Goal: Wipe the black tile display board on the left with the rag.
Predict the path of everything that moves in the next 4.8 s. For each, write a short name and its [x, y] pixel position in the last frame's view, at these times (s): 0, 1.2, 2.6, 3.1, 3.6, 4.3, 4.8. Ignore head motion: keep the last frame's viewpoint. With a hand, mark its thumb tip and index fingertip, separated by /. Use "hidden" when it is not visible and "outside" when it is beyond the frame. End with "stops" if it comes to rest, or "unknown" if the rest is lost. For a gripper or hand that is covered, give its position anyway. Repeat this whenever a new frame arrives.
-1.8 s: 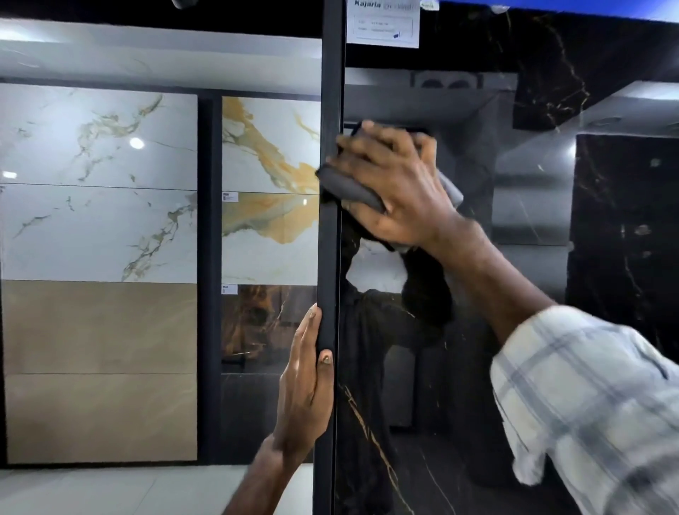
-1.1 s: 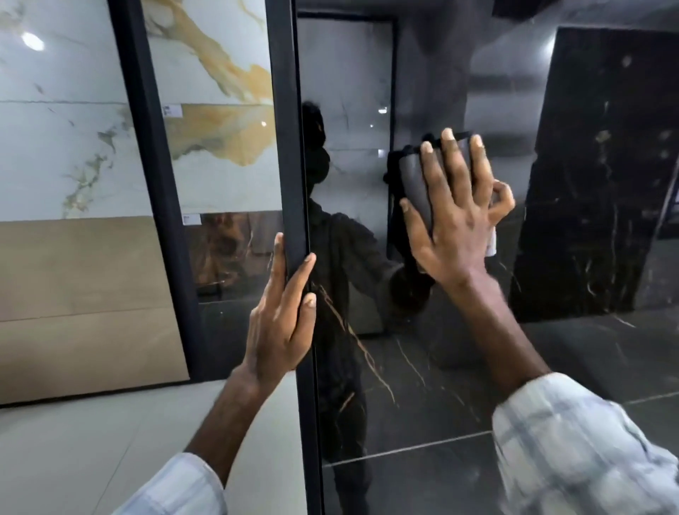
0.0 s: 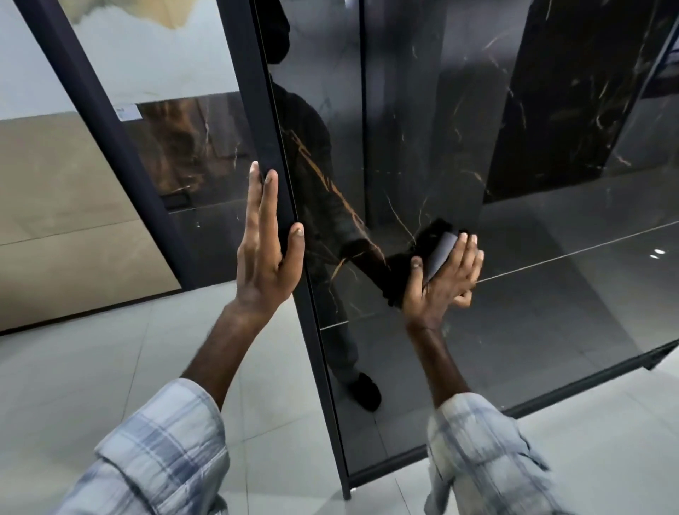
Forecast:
folded grey rag: [440, 271] [430, 231] outside outside outside outside outside
left hand: [294, 217]/[267, 174] [385, 159]/[371, 113] outside outside outside outside outside
right hand: [420, 254]/[462, 236] [396, 245]/[382, 216] [445, 16]/outside outside outside outside outside

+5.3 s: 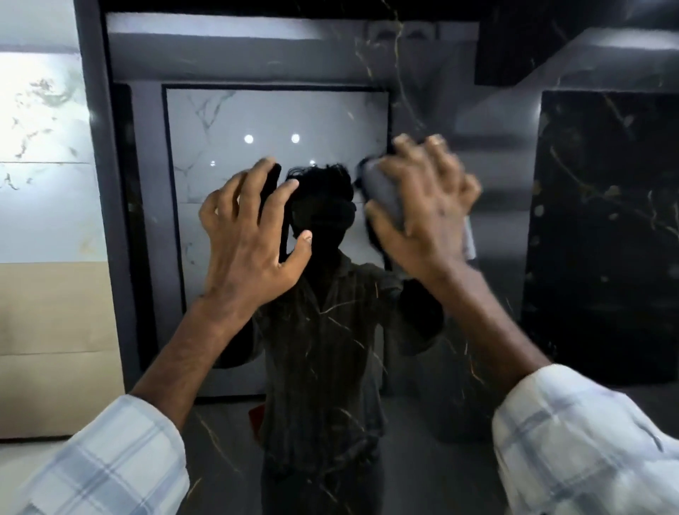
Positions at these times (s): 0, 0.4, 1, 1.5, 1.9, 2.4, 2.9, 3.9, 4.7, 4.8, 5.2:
folded grey rag: [416, 210] [441, 140] [376, 55] outside outside [340, 3] [419, 21] [468, 84] [441, 210] [417, 246] [417, 316]
left hand: [304, 227]/[283, 179] [303, 166]/[280, 112] [302, 100]/[274, 35] [302, 103]/[272, 38] [301, 108]/[273, 45] [299, 108]/[271, 46] [373, 114]/[350, 57] [337, 148]/[317, 98] [317, 279]/[300, 226] [321, 297]/[306, 246] [328, 340]/[314, 294]
right hand: [363, 215]/[371, 175] [378, 137]/[398, 95] [333, 35]/outside outside outside outside [377, 11]/outside [423, 71]/[442, 14] [398, 199]/[414, 151] [372, 256]/[373, 210] [374, 321]/[380, 279]

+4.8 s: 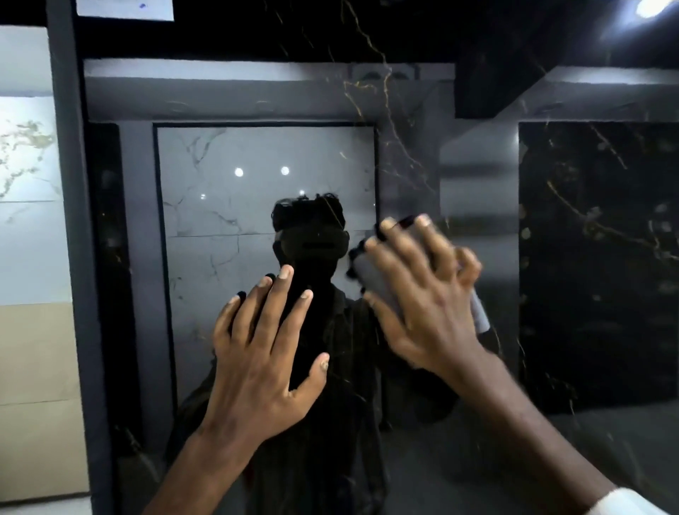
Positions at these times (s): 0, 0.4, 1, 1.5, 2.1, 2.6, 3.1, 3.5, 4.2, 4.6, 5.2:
folded grey rag: [419, 289] [423, 365] [435, 452] [470, 487] outside outside outside outside [495, 356] [514, 368] [482, 432]
left hand: [317, 349]/[299, 293] [326, 397]/[308, 345] [335, 449]/[317, 394] [322, 506]/[313, 452] [326, 504]/[313, 452] [321, 503]/[313, 454] [326, 505]/[319, 461] [396, 490]/[382, 440] [400, 440]/[385, 399] [376, 387]/[359, 341] [374, 390]/[358, 341]
right hand: [371, 300]/[370, 252] [376, 373]/[381, 325] [399, 441]/[405, 394] [430, 465]/[462, 429] outside outside outside/[409, 483] outside [455, 364]/[464, 350] [476, 361]/[476, 331] [461, 457]/[432, 417]

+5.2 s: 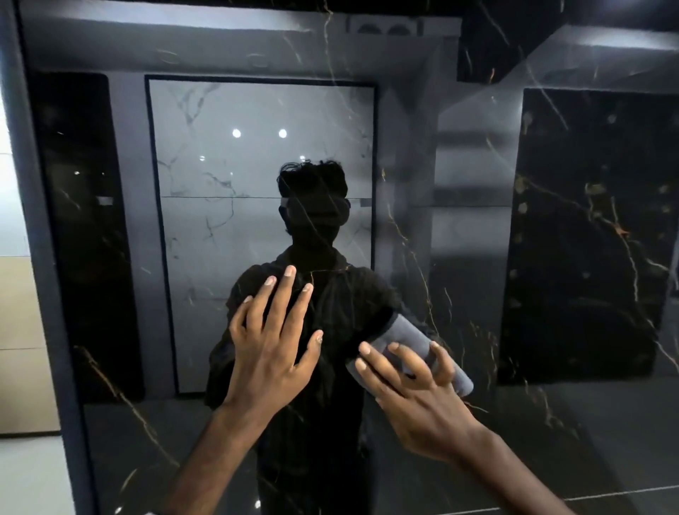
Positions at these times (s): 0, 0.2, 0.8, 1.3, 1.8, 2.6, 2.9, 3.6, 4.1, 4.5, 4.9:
folded grey rag: [408, 370] [428, 287] [459, 241] [449, 218] [449, 182] [444, 83] [442, 24] outside outside [440, 11] [443, 43]
left hand: [312, 329]/[299, 285] [312, 330]/[299, 287] [314, 330]/[302, 286] [315, 273]/[293, 222] [299, 199]/[274, 141] [306, 127]/[284, 67] [316, 113]/[297, 57] [321, 107]/[300, 47] [362, 109]/[343, 53] [362, 118]/[344, 51] [363, 120]/[345, 53]
right hand: [391, 391]/[362, 354] [404, 292]/[399, 259] [404, 263]/[436, 206] [412, 231]/[426, 185] [395, 206]/[407, 154] [387, 110]/[403, 50] [400, 35]/outside outside outside [402, 40]/outside [413, 84]/[409, 13]

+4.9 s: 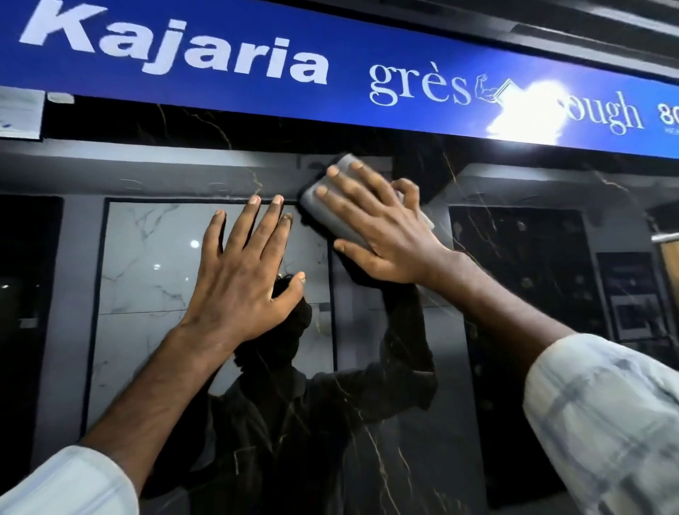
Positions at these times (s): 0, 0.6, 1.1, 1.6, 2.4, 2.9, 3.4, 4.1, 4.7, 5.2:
folded grey rag: [363, 207] [424, 226] [377, 346] [389, 343] [382, 426] [376, 460] outside outside outside outside
left hand: [296, 271]/[276, 214] [302, 397]/[285, 327] [301, 395]/[285, 325] [272, 435]/[250, 360] outside/[205, 441] outside/[204, 442] outside outside outside outside
right hand: [341, 239]/[332, 184] [392, 235]/[410, 188] [357, 373]/[350, 319] [367, 375]/[365, 319] [354, 458]/[354, 400] [336, 513]/[340, 453] outside outside outside outside

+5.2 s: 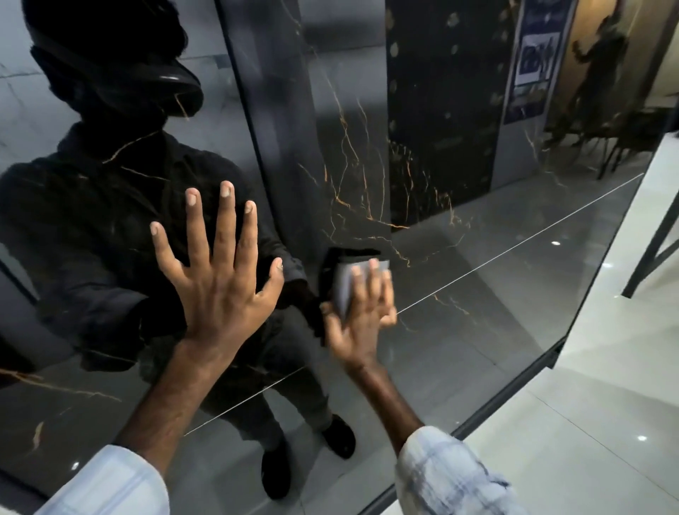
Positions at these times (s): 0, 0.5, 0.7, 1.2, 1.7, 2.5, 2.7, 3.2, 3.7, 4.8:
folded grey rag: [360, 293] [368, 253] [449, 256] [463, 175] [450, 104] [407, 21] outside outside outside outside
left hand: [271, 253]/[236, 201] [308, 234]/[274, 176] [310, 214]/[277, 157] [319, 173]/[286, 119] [327, 166]/[301, 115] [315, 25]/outside outside outside outside outside
right hand: [330, 296]/[363, 262] [348, 257]/[374, 220] [439, 237]/[465, 241] [434, 178]/[473, 149] [394, 127]/[417, 67] [387, 39]/outside outside outside outside outside

